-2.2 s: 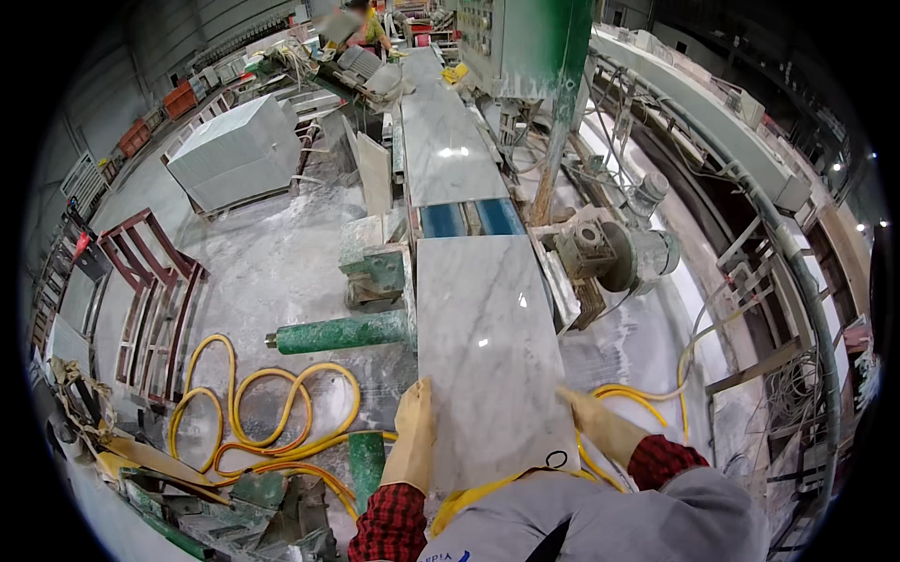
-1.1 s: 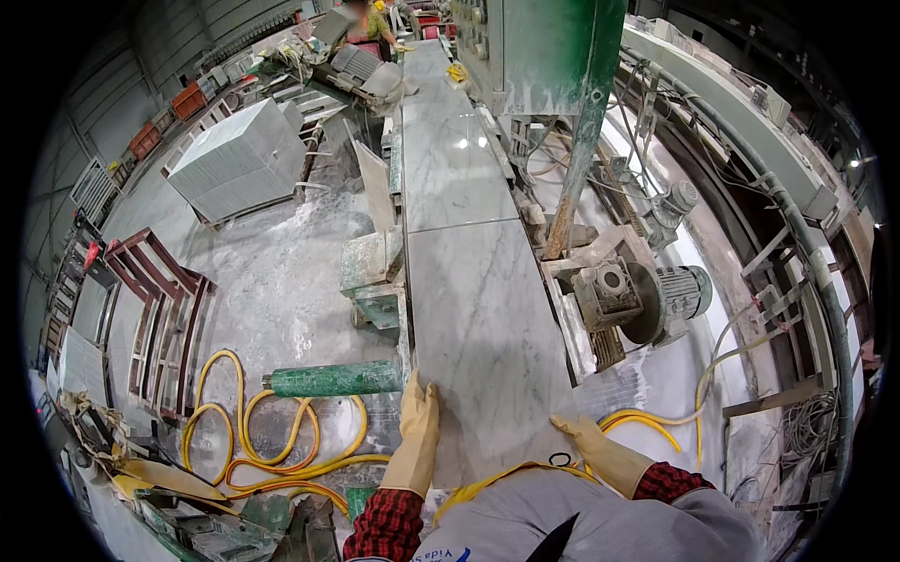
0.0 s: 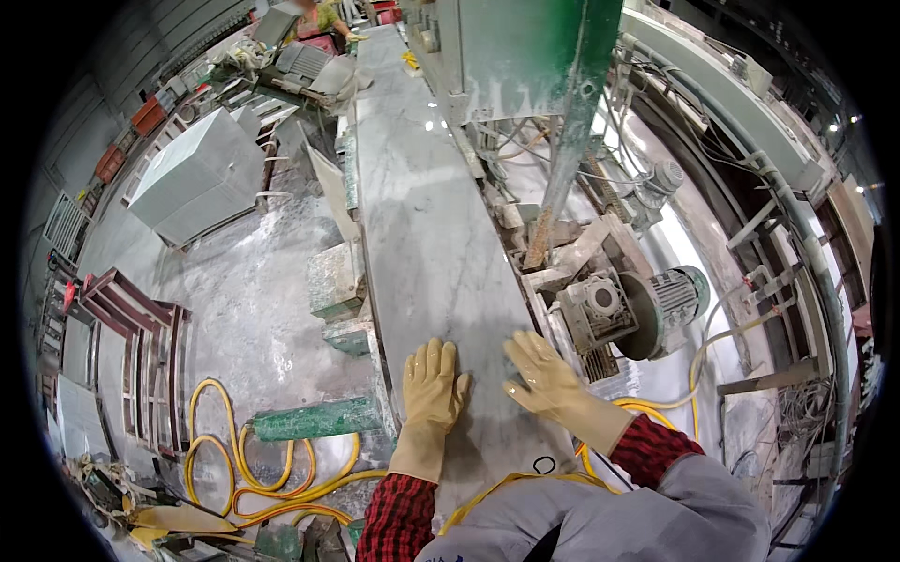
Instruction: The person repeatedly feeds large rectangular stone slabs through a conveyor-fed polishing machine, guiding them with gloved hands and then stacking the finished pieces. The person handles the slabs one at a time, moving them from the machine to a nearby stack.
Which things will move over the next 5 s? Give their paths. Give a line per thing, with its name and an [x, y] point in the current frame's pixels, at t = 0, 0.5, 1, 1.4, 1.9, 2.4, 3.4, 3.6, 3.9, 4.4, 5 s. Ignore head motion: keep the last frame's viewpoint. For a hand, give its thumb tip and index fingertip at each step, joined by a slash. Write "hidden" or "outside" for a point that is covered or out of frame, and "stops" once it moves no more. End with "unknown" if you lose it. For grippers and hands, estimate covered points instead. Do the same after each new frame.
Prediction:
white-grey marble slab: [461, 320] [452, 345] [465, 413] [472, 443] [462, 470] [462, 470] [462, 470] [462, 470] [462, 470] hidden hidden
left hand: [465, 376]/[450, 346] [456, 392]/[440, 363] [406, 515]/[389, 500] [415, 523]/[403, 509] outside outside outside outside outside outside outside
right hand: [512, 383]/[517, 343] [475, 339]/[479, 298] [419, 469]/[404, 436] [488, 455]/[471, 439] [589, 417]/[589, 397] [532, 521]/[534, 517] outside outside outside outside outside

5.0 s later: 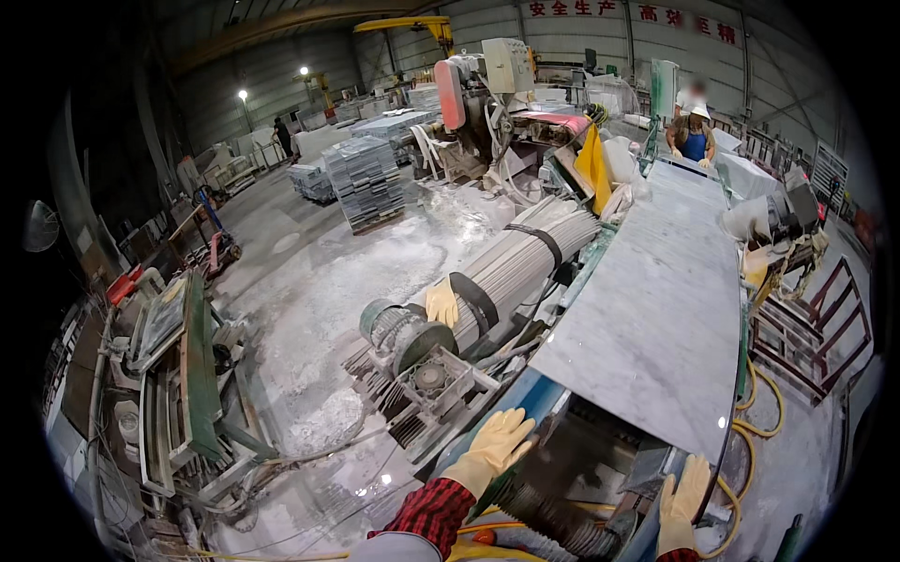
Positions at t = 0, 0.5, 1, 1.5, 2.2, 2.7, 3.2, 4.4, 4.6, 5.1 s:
left hand: [529, 444]/[532, 422] [525, 449]/[529, 426] [522, 451]/[525, 427] [514, 453]/[520, 430] [510, 456]/[516, 432] [512, 458]/[516, 437] [516, 459]/[518, 436] [529, 427]/[532, 405] stops
right hand: [678, 477]/[698, 456] [688, 476]/[703, 456] [685, 478]/[701, 459] [674, 477]/[696, 461] [672, 480]/[694, 462] [672, 482]/[693, 464] [681, 486]/[699, 467] [678, 491]/[696, 474] stops

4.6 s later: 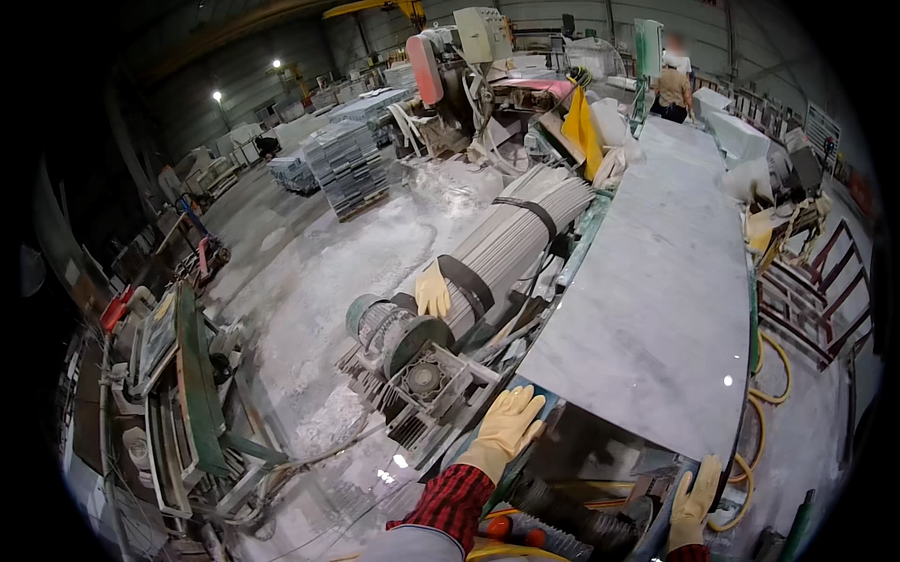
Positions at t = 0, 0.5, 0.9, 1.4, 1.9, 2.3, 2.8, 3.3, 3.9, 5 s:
left hand: [537, 421]/[540, 398] [536, 422]/[537, 399] [534, 424]/[536, 402] [533, 426]/[535, 403] [532, 427]/[533, 405] [532, 429]/[533, 406] [530, 431]/[531, 408] [529, 434]/[530, 411] [528, 436]/[529, 413] [524, 441]/[524, 419]
right hand: [693, 476]/[711, 456] [692, 478]/[709, 457] [691, 480]/[708, 459] [690, 482]/[708, 460] [689, 484]/[707, 463] [689, 485]/[707, 465] [688, 487]/[706, 466] [688, 489]/[705, 469] [687, 492]/[705, 472] [683, 497]/[703, 476]

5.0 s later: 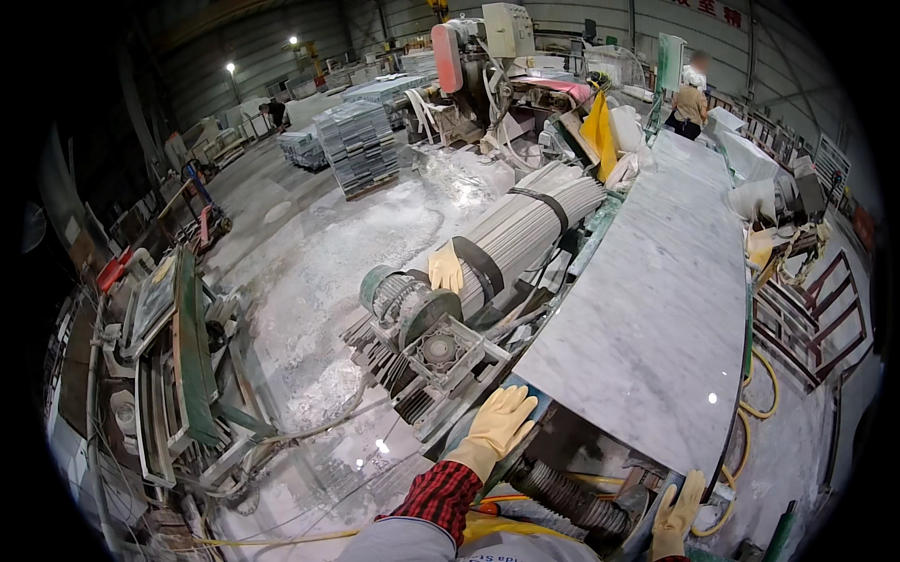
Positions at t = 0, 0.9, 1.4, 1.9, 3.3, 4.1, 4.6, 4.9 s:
left hand: [530, 421]/[533, 399] [527, 424]/[529, 403] [526, 426]/[529, 405] [524, 428]/[526, 407] [519, 433]/[521, 415] [514, 437]/[518, 418] stops
right hand: [676, 491]/[695, 472] [673, 494]/[692, 475] [673, 496]/[692, 479] [673, 498]/[692, 481] [669, 505]/[689, 488] [666, 507]/[686, 491] stops

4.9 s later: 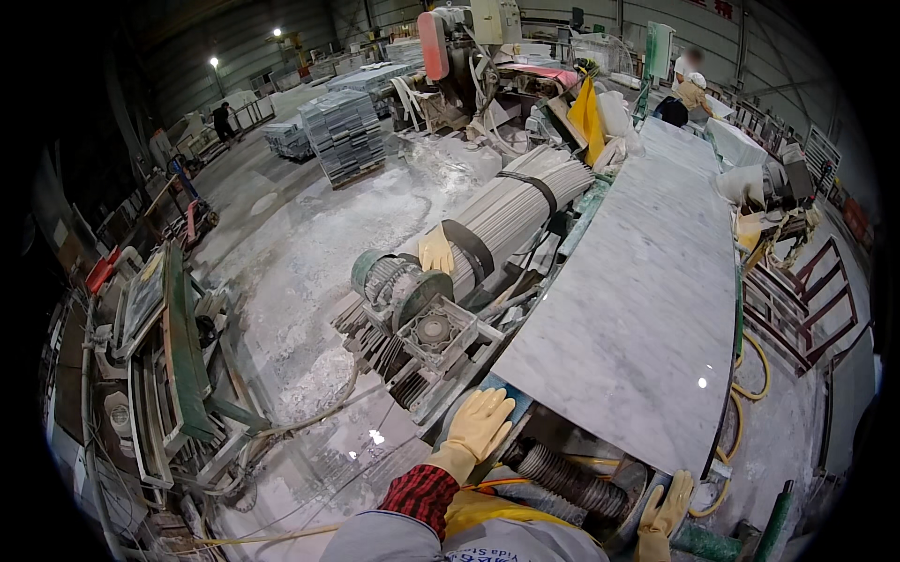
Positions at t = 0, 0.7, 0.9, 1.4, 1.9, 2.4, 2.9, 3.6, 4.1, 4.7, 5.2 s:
white-grey marble slab: [623, 361] [623, 361] [623, 361] [623, 361] [623, 361] [623, 361] [638, 396] [623, 476] [637, 501] hidden hidden

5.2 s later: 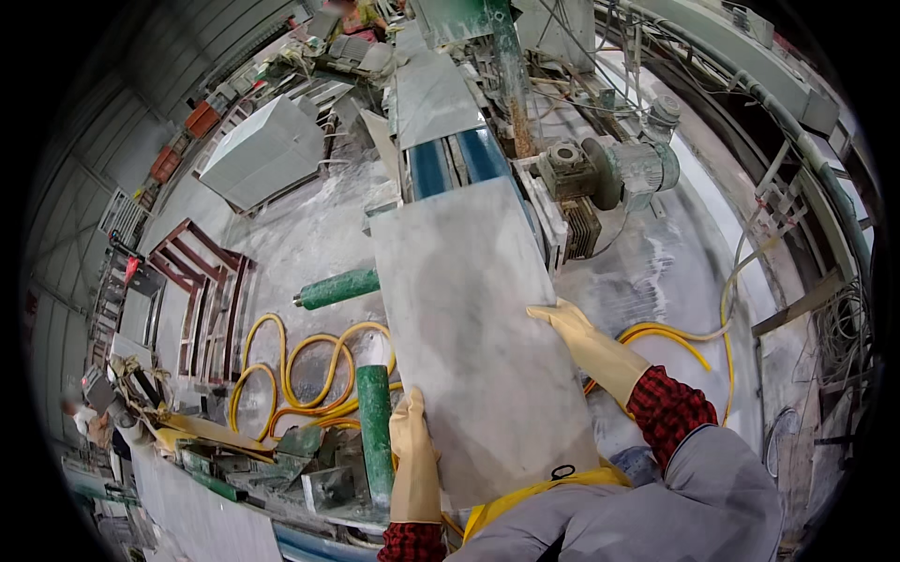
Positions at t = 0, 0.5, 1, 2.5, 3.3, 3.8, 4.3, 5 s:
white-grey marble slab: [475, 330] [453, 277] [432, 221] [440, 154] [421, 148] [397, 153] [404, 184] [423, 196]
left hand: [413, 390]/[421, 388] [428, 336]/[435, 346] [429, 327]/[445, 331] [435, 305]/[432, 301] [435, 283]/[448, 294] [396, 330]/[413, 332] [429, 383]/[438, 383] [494, 496]/[501, 491]
right hand: [526, 311]/[530, 309] [547, 299]/[546, 277] [549, 352]/[551, 356] [535, 276]/[536, 284] [549, 265]/[564, 264] [442, 285]/[430, 265] [494, 257]/[479, 253] [537, 235]/[522, 225]

